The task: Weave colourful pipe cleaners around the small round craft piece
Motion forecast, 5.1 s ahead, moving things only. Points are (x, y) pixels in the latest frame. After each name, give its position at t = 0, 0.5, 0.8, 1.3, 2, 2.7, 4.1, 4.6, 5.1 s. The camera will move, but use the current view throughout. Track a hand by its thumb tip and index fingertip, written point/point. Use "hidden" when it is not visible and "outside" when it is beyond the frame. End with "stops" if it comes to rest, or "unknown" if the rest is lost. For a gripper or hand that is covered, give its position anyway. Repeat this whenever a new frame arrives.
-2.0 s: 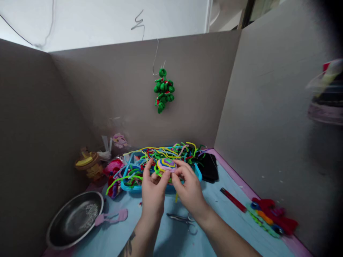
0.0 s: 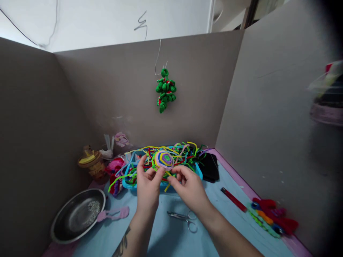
round multicoloured woven pipe cleaner piece: (163, 161) (159, 161) (164, 163) (160, 161) (169, 165) (176, 170) (169, 168) (163, 164) (163, 163)
left hand: (163, 167)/(147, 156) (159, 166)/(146, 161) (165, 168)/(155, 164) (161, 166)/(148, 161) (170, 173)/(159, 163) (178, 179)/(170, 163) (172, 172)/(161, 165) (164, 167)/(157, 160) (164, 167)/(156, 159)
right hand: (170, 177)/(172, 177) (176, 176)/(176, 180) (174, 172)/(174, 174) (168, 175)/(169, 175) (176, 174)/(173, 166) (194, 163)/(191, 166) (177, 175)/(175, 177) (181, 169)/(178, 172) (173, 173)/(175, 180)

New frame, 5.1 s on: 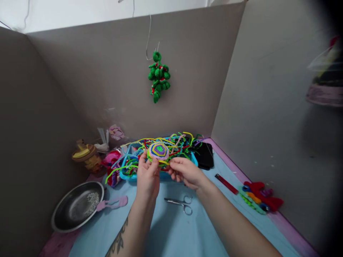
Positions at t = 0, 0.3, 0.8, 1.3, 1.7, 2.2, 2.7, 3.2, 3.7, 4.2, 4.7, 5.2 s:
round multicoloured woven pipe cleaner piece: (158, 153) (158, 152) (163, 155) (168, 152) (164, 153) (176, 167) (171, 164) (169, 162) (161, 155) (164, 153) (163, 153) (166, 153)
left hand: (158, 157)/(150, 150) (158, 156)/(153, 150) (161, 157)/(154, 150) (168, 160)/(151, 148) (164, 159)/(147, 148) (170, 174)/(160, 148) (171, 170)/(159, 146) (170, 167)/(157, 145) (162, 159)/(151, 152) (163, 158)/(151, 150) (162, 158)/(157, 153) (171, 163)/(162, 151)
right hand: (168, 162)/(171, 169) (171, 159)/(174, 164) (169, 161)/(172, 163) (170, 159)/(174, 147) (171, 158)/(171, 148) (186, 159)/(177, 147) (173, 162)/(170, 151) (175, 158)/(175, 149) (167, 167)/(165, 167) (172, 163)/(171, 166) (171, 162)/(169, 163) (173, 164)/(171, 162)

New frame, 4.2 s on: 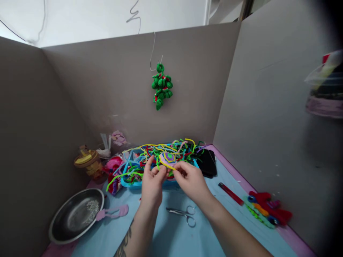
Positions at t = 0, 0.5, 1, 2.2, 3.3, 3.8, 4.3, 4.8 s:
left hand: (166, 166)/(153, 156) (165, 166)/(160, 161) (174, 171)/(165, 158) (174, 169)/(158, 158) (176, 173)/(163, 157) (170, 168)/(157, 157) (166, 166)/(162, 155) (170, 167)/(157, 157)
right hand: (175, 171)/(174, 174) (174, 170)/(172, 171) (176, 172)/(174, 170) (178, 169)/(174, 170) (183, 164)/(179, 162) (174, 168)/(171, 165) (177, 164)/(177, 163) (175, 165)/(177, 164)

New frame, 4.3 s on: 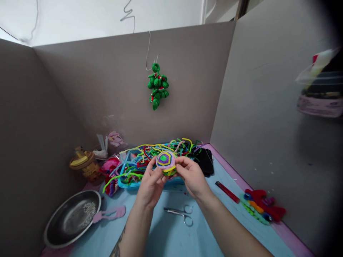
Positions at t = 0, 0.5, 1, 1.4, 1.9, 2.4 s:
round multicoloured woven pipe cleaner piece: (166, 162) (162, 162) (162, 163) (164, 164) (159, 163) (161, 164)
right hand: (174, 164)/(173, 163) (171, 165)/(173, 164) (170, 165)/(169, 169) (170, 165)/(171, 173) (173, 169)/(171, 164) (176, 163)/(175, 168)

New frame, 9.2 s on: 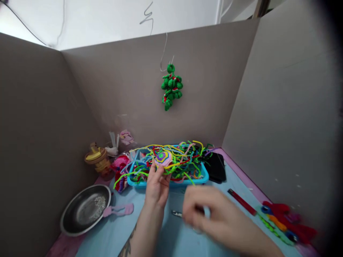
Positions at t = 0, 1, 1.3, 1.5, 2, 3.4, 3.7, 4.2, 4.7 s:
round multicoloured woven pipe cleaner piece: (163, 158) (175, 165) (172, 163) (176, 163) (178, 165) (170, 161) (172, 161) stops
left hand: (163, 165)/(159, 158) (173, 168)/(166, 158) (173, 167)/(158, 159) (176, 167)/(162, 156) (176, 167)/(161, 156) (172, 166)/(157, 159) (174, 167)/(158, 158) (176, 168)/(158, 158) (177, 168)/(163, 161)

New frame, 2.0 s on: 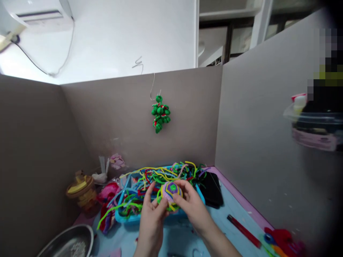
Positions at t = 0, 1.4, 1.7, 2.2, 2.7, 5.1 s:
round multicoloured woven pipe cleaner piece: (171, 193) (163, 188) (165, 188) (166, 189) (167, 189) (152, 186)
left hand: (169, 196)/(154, 183) (165, 195)/(150, 186) (167, 196)/(151, 185) (169, 197)/(151, 184) (170, 197)/(156, 188) (159, 194)/(144, 182)
right hand: (173, 193)/(174, 184) (174, 197)/(174, 198) (172, 200)/(171, 204) (174, 196)/(174, 200) (175, 199)/(172, 200) unknown

